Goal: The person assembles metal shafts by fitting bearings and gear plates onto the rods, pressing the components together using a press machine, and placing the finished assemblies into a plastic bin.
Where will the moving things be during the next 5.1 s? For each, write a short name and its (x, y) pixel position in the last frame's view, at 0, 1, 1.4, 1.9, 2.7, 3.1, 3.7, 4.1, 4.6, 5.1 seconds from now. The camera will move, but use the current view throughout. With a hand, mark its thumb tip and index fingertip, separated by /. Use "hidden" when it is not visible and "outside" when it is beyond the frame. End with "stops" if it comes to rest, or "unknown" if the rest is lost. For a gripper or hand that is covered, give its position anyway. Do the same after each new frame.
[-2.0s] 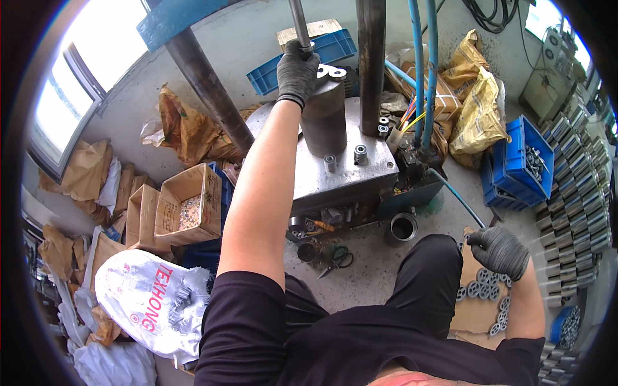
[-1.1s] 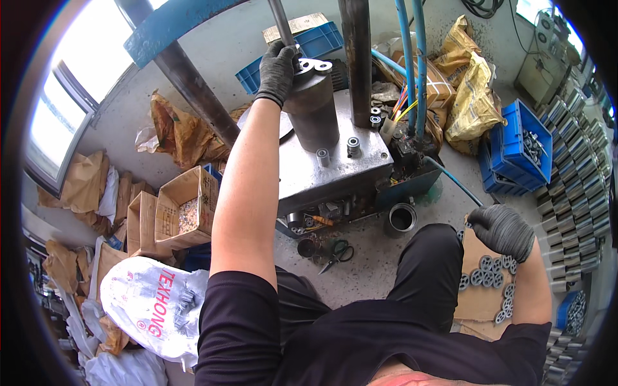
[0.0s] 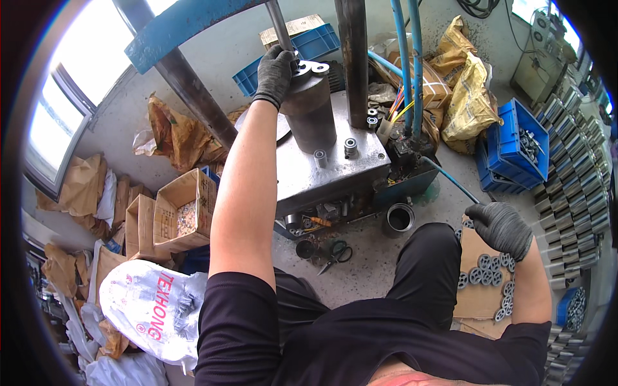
blue press lever with metal knob: (456, 181) (469, 136) (473, 122) (476, 120) (458, 131) (444, 176) (485, 177) stops
small ball bearing: (320, 154) (320, 154) (320, 154) (320, 154) (319, 154) (332, 166) (357, 190) (365, 163) (356, 145) (343, 116)
left hand: (289, 53)/(295, 52) (284, 57)/(290, 50) (280, 58)/(282, 54) (263, 51)/(268, 52) (320, 157)/(315, 150) (322, 158)/(320, 155) (353, 182)/(354, 172) (302, 78)/(285, 65) (307, 59)/(294, 54) (300, 61)/(290, 54)
right hand: (476, 225)/(471, 217) (472, 78)/(473, 76) (455, 57)/(457, 58) (456, 66)/(455, 63) (470, 74)/(474, 74) (465, 185)/(465, 176) (354, 202)/(354, 182) (363, 172)/(365, 161) (353, 149)/(355, 139) (315, 68)/(313, 62)

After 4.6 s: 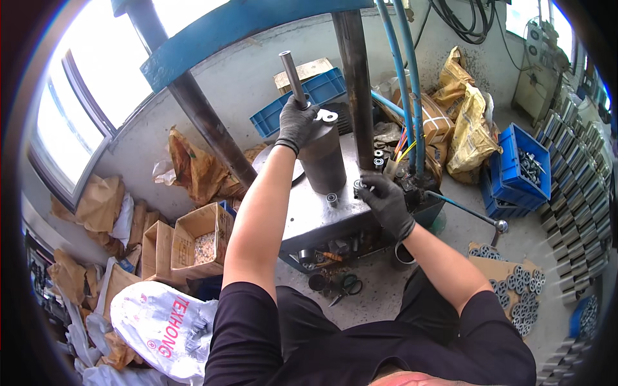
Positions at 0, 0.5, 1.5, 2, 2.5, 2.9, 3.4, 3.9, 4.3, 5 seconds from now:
blue press lever with metal knob: (464, 207) (464, 207) (464, 207) (460, 208) (468, 171) (463, 161) (463, 174) (457, 201) (457, 207) (458, 217)
steel pressing sleeve tube: (293, 77) (291, 78) (240, 106) (260, 65) (259, 67) (270, 53) (303, 38) (293, 42) stops
steel shaft with gear plate: (307, 110) (308, 112) (297, 108) (304, 96) (300, 95) (304, 91) (315, 86) stops
small ball bearing: (363, 187) (351, 161) (327, 114) (323, 118) stops
left hand: (318, 107)/(306, 101) (312, 109)/(302, 102) (293, 99)/(278, 102) (301, 85)/(292, 82) (299, 85)/(291, 84) (305, 81)/(297, 77) (323, 77)/(309, 71) (317, 76)/(308, 74) (325, 78)/(307, 71) (324, 78)/(307, 72)
right hand: (361, 190)/(362, 182) (325, 116)/(324, 109) (322, 120)/(326, 106) (465, 213)/(467, 207) (460, 122)/(465, 120) (439, 103)/(450, 96) (465, 134)/(468, 132) (476, 220)/(469, 210) (478, 233)/(471, 225) (475, 254)/(471, 248)

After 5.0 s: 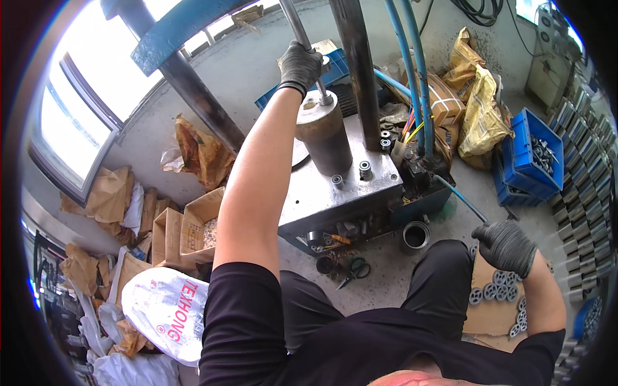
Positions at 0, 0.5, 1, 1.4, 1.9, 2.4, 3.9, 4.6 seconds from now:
blue press lever with metal knob: (464, 202) (465, 203) (463, 188) (464, 153) (463, 204) (464, 199) (461, 193) (461, 147)
steel pressing sleeve tube: (295, 23) (295, 23) (296, 26) (296, 28) (296, 28) (295, 27) (298, 31) (262, 81)
steel shaft with gear plate: (318, 69) (318, 69) (319, 70) (318, 70) (319, 70) (318, 70) (320, 70) (318, 94)
small ball bearing: (325, 98) (325, 98) (325, 98) (325, 98) (325, 98) (325, 98) (325, 98) (348, 158)
left hand: (325, 58)/(308, 53) (324, 57)/(307, 52) (324, 58)/(308, 55) (321, 56)/(307, 54) (329, 61)/(307, 55) (326, 59)/(307, 53) (322, 57)/(308, 55) (316, 84)/(307, 76)
right hand: (483, 242)/(479, 236) (485, 252)/(483, 247) (485, 206)/(481, 197) (471, 102)/(468, 91) (481, 254)/(479, 249) (480, 244)/(477, 236) (481, 222)/(478, 212) (462, 86)/(464, 84)

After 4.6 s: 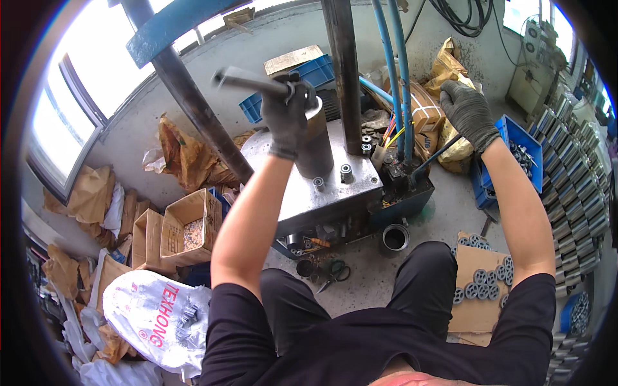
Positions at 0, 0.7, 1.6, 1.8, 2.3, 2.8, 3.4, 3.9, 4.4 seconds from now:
blue press lever with metal knob: (440, 152) (433, 187) (453, 193) stops
steel pressing sleeve tube: (251, 82) (297, 177) (299, 183) (299, 183) (299, 183) (299, 183) (299, 183) (299, 183) hidden
steel shaft with gear plate: (305, 96) (322, 193) (342, 237) (339, 275) (338, 285) (355, 245) (503, 275) outside hidden
small ball bearing: (330, 162) (346, 210) hidden hidden hidden hidden hidden hidden hidden
left hand: (304, 87)/(295, 79) (316, 183)/(325, 183) (327, 243)/(327, 220) (334, 284)/(343, 254) (327, 293)/(342, 260) (347, 256)/(353, 228) (354, 249)/(361, 232) (343, 261)/(357, 246) (379, 270)/(395, 252)
right hand: (444, 93)/(446, 91) (445, 197)/(443, 188) (362, 247)/(366, 243) (368, 274)/(371, 265) (370, 288)/(381, 279) (371, 247)/(367, 237) (501, 280)/(506, 277) (491, 378)/(491, 384) (487, 332)/(486, 334)

